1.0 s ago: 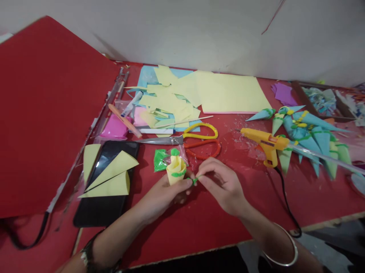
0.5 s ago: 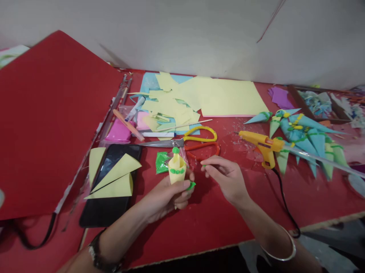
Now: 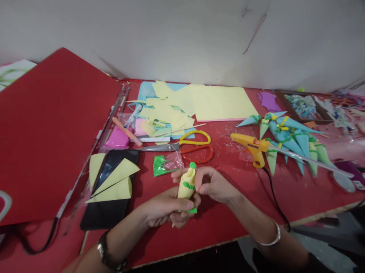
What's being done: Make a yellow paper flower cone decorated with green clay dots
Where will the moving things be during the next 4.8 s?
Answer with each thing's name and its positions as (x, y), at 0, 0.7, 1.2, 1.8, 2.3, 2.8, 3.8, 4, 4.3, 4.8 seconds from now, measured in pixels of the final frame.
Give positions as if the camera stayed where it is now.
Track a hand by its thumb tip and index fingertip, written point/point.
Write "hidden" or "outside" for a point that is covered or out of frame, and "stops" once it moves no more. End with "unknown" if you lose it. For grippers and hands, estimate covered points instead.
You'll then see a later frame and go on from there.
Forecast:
yellow paper cone with green dots: (187, 186) (206, 170) (198, 175) (195, 175) (193, 172) (193, 170) (192, 172) stops
small lump of green clay: (193, 211) (176, 181) (187, 180) (184, 180) stops
left hand: (196, 207)/(195, 207) (188, 192)/(191, 187) (202, 184)/(197, 188) (199, 182)/(200, 181) (196, 178)/(200, 175) (195, 176)/(199, 174) (197, 178)/(198, 177) stops
right hand: (200, 193)/(199, 190) (214, 160)/(214, 163) (201, 165)/(201, 169) (206, 158)/(205, 156) (211, 156)/(206, 154) (206, 162)/(203, 160) (199, 169)/(197, 162) stops

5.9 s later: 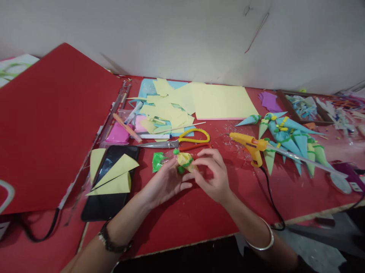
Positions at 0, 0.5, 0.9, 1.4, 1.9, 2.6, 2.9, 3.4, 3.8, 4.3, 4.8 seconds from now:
yellow paper cone with green dots: (186, 162) (185, 160) (184, 159) (184, 157) (182, 161) (181, 163) (181, 163) (184, 166) (186, 170) stops
left hand: (183, 155)/(194, 159) (183, 158)/(193, 160) (188, 164)/(189, 162) (187, 165)/(187, 161) (187, 164)/(188, 166) (186, 166)/(189, 171) (188, 167)/(189, 171) (191, 170)/(190, 176) (195, 173)/(194, 179) (194, 174)/(190, 183) (196, 177)/(192, 184)
right hand: (195, 169)/(191, 166) (186, 173)/(183, 170) (187, 172)/(183, 173) (190, 171)/(188, 173) (199, 160)/(193, 155) (198, 159)/(193, 155) (199, 158)/(196, 157) (198, 159)/(197, 156) (193, 166)/(189, 164) stops

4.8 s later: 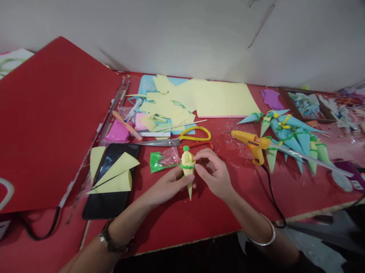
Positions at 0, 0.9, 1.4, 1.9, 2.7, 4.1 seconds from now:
yellow paper cone with green dots: (188, 169) (177, 157) (177, 158) (176, 154) (175, 157) (180, 159)
left hand: (197, 175)/(193, 183) (186, 160)/(185, 166) (188, 161)/(187, 168) (186, 160)/(187, 166) (184, 157)/(189, 166) (187, 161)/(192, 173)
right hand: (197, 165)/(193, 161) (188, 178)/(186, 177) (184, 176)/(179, 173) (182, 178)/(178, 180) (192, 165)/(194, 163) (197, 159)/(195, 153)

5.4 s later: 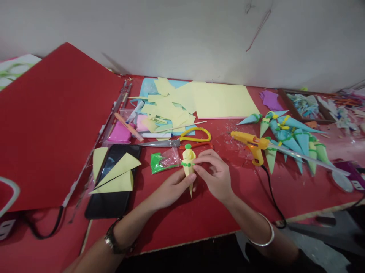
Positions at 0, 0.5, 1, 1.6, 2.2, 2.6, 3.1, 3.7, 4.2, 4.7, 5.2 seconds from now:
yellow paper cone with green dots: (189, 167) (189, 166) (188, 166) (191, 171) (183, 162) (165, 155) (165, 155) (159, 153) (161, 154) (168, 156) (167, 156)
small lump of green clay: hidden hidden hidden hidden (180, 185) hidden hidden hidden hidden hidden (173, 183)
left hand: (199, 174)/(195, 187) (200, 173)/(195, 186) (199, 175)/(193, 186) (204, 180)/(195, 189) (192, 167)/(192, 176) (173, 155)/(183, 162) (174, 155)/(180, 160) (171, 157)/(178, 157) (174, 158)/(181, 159) (175, 161)/(180, 165) (180, 164)/(183, 170)
right hand: (195, 166)/(192, 163) (195, 166)/(192, 164) (196, 165)/(196, 161) (196, 169)/(195, 156) (198, 165)/(194, 151) (172, 187)/(170, 179) (177, 176)/(173, 171) (172, 169)/(170, 167) (173, 171)/(171, 171) (168, 203)/(164, 203) (179, 183)/(174, 184)

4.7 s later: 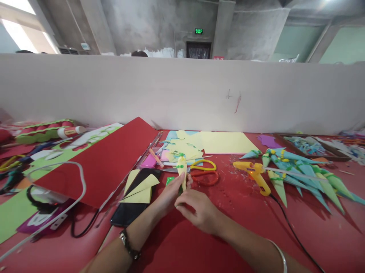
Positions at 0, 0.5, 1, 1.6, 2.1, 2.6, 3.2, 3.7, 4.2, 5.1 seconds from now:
yellow paper cone with green dots: (182, 169) (181, 169) (181, 169) (189, 173) (187, 174) (184, 174) (182, 173) (182, 173) (183, 173) (188, 176)
left hand: (187, 171)/(190, 180) (190, 175)/(193, 185) (187, 171)/(190, 182) (198, 179)/(197, 191) (194, 177)/(194, 191) (194, 179)/(190, 190) (193, 179)/(189, 189) (193, 178)/(189, 190) (193, 178)/(189, 192) (197, 183)/(194, 193)
right hand: (178, 206)/(176, 209) (189, 192)/(185, 193) (185, 197)/(183, 200) (201, 175)/(200, 172) (204, 171)/(199, 168) (196, 180)/(195, 174) (195, 183)/(195, 180) (201, 175)/(198, 175) (198, 178)/(197, 177) (201, 175)/(199, 177)

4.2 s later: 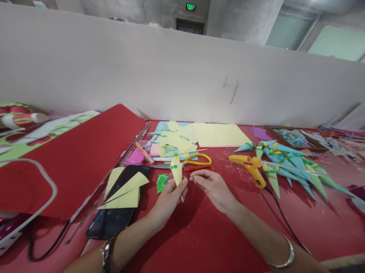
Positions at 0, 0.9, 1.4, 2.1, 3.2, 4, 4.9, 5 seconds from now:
yellow paper cone with green dots: (177, 171) (182, 174) (184, 174) (184, 175) (187, 183) stops
tiny green clay dot: (193, 177) hidden hidden (199, 172) (196, 173) hidden hidden hidden
left hand: (189, 177)/(183, 192) (194, 182)/(189, 193) (194, 182)/(189, 195) (193, 183)/(188, 195) (194, 185)/(196, 189) (194, 187)/(197, 189) stops
right hand: (194, 177)/(193, 175) (197, 172)/(194, 175) (200, 170)/(196, 173) (201, 170)/(199, 169) (199, 173)/(194, 174) (201, 172)/(197, 170) (195, 180)/(190, 179) (195, 180)/(191, 177)

